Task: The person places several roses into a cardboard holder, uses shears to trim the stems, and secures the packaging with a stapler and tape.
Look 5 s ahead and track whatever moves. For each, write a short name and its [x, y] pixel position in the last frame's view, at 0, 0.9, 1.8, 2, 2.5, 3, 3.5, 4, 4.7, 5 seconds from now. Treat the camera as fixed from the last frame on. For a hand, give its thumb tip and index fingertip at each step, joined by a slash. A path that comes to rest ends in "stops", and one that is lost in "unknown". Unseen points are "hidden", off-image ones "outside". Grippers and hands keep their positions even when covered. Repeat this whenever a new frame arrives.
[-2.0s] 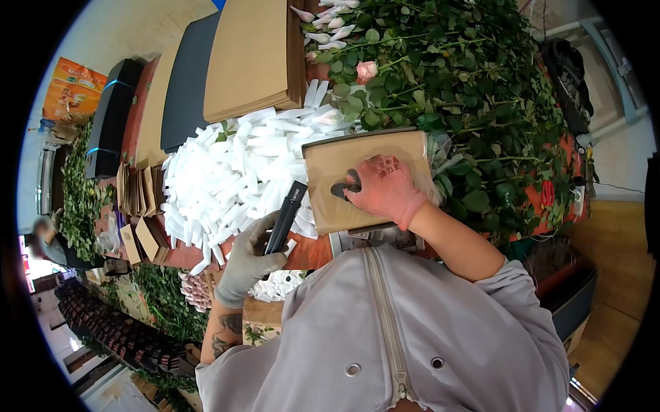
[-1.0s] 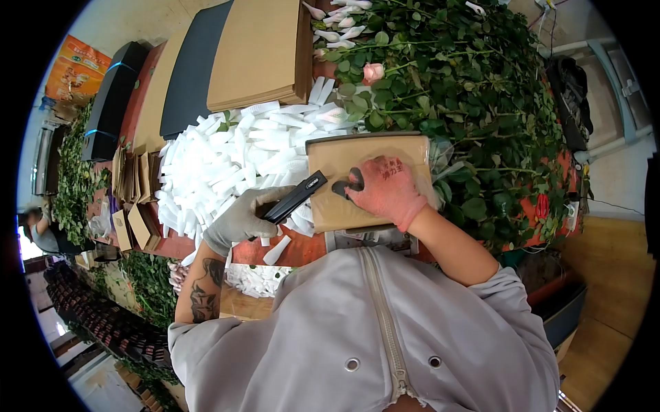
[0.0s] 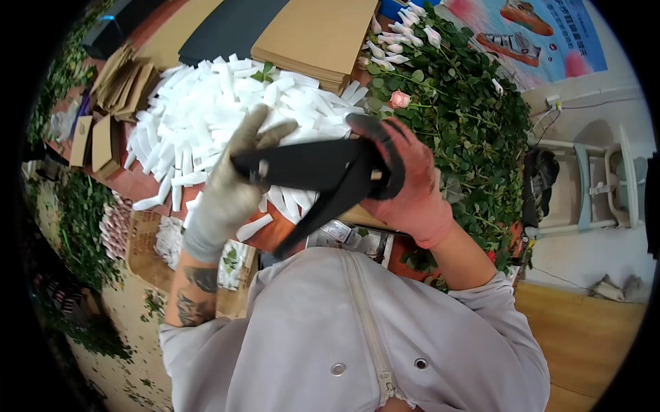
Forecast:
black plier stapler: [315, 180] [326, 124] [304, 205] [301, 195] [406, 222] [432, 214] [410, 215] [471, 207] hidden hidden
cardboard-wrapped bundle of roses: [369, 209] [372, 186] [374, 185] [376, 183] [451, 179] [408, 186] [401, 184] [395, 189] stops
left hand: [241, 185]/[275, 115] [320, 118]/[312, 93] [297, 201]/[278, 180] [271, 191]/[273, 159] [432, 245]/[457, 220] [402, 220]/[412, 198] [403, 218]/[412, 198] [403, 225]/[417, 191] [341, 236]/[340, 225] [388, 297]/[388, 285]
right hand: [350, 191]/[364, 125] [380, 194]/[389, 168] [382, 186]/[392, 166] [374, 186]/[385, 164] [479, 254]/[447, 220] [475, 237]/[462, 205] [465, 232]/[452, 211] [498, 227]/[498, 203] [412, 342]/[422, 334] [401, 389]/[400, 389]

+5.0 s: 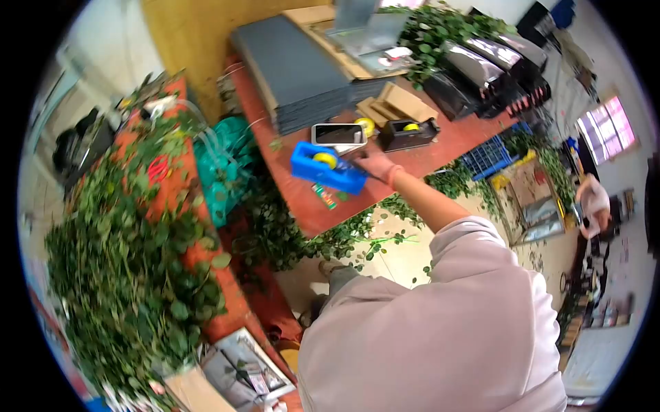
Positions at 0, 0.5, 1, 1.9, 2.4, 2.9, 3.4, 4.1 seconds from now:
strip of clear tape: hidden hidden hidden hidden hidden [338, 175] [363, 196] hidden
left hand: [261, 345]/[253, 338] [320, 259]/[311, 248] [337, 230]/[333, 222] outside [281, 360]/[275, 350] [354, 231]/[350, 224] [371, 200]/[373, 197] [362, 211]/[366, 221]
right hand: [353, 160]/[354, 155] [379, 165]/[376, 166] [366, 165]/[364, 158] [189, 402]/[180, 400] [262, 211]/[250, 189] [352, 168]/[351, 170] [420, 221]/[416, 216] [436, 219]/[426, 212]

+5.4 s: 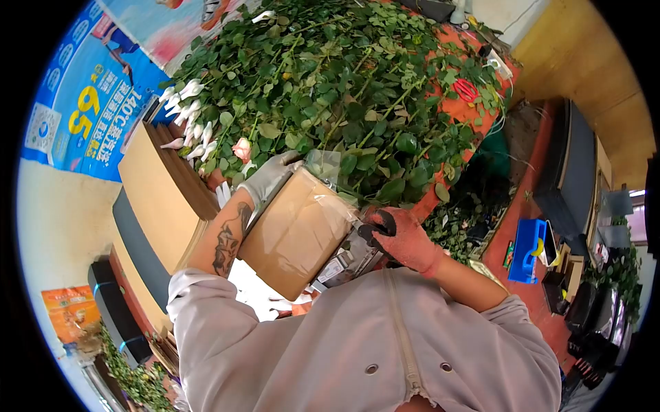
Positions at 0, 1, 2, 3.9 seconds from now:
cardboard-wrapped bundle of roses: [297, 232] [323, 215] [311, 224] [299, 213]
left hand: [300, 159]/[303, 156] [296, 272]/[266, 262] [362, 207]/[355, 203] [257, 241]/[282, 218]
right hand: [371, 231]/[371, 220] [390, 198]/[390, 194] [417, 244]/[413, 234] [347, 264]/[325, 226]

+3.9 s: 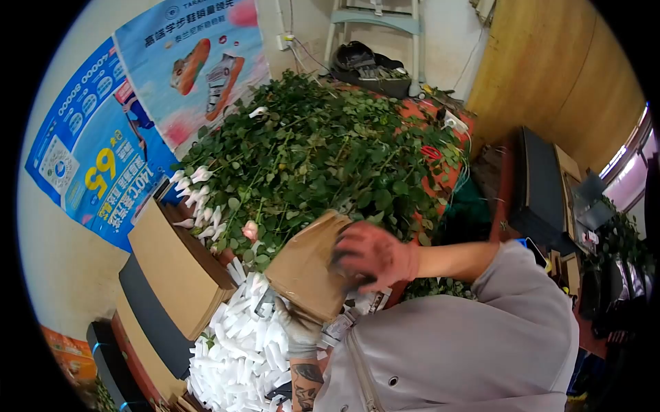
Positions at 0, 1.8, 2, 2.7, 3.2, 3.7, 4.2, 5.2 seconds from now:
cardboard-wrapped bundle of roses: [312, 268] hidden hidden outside outside outside outside outside

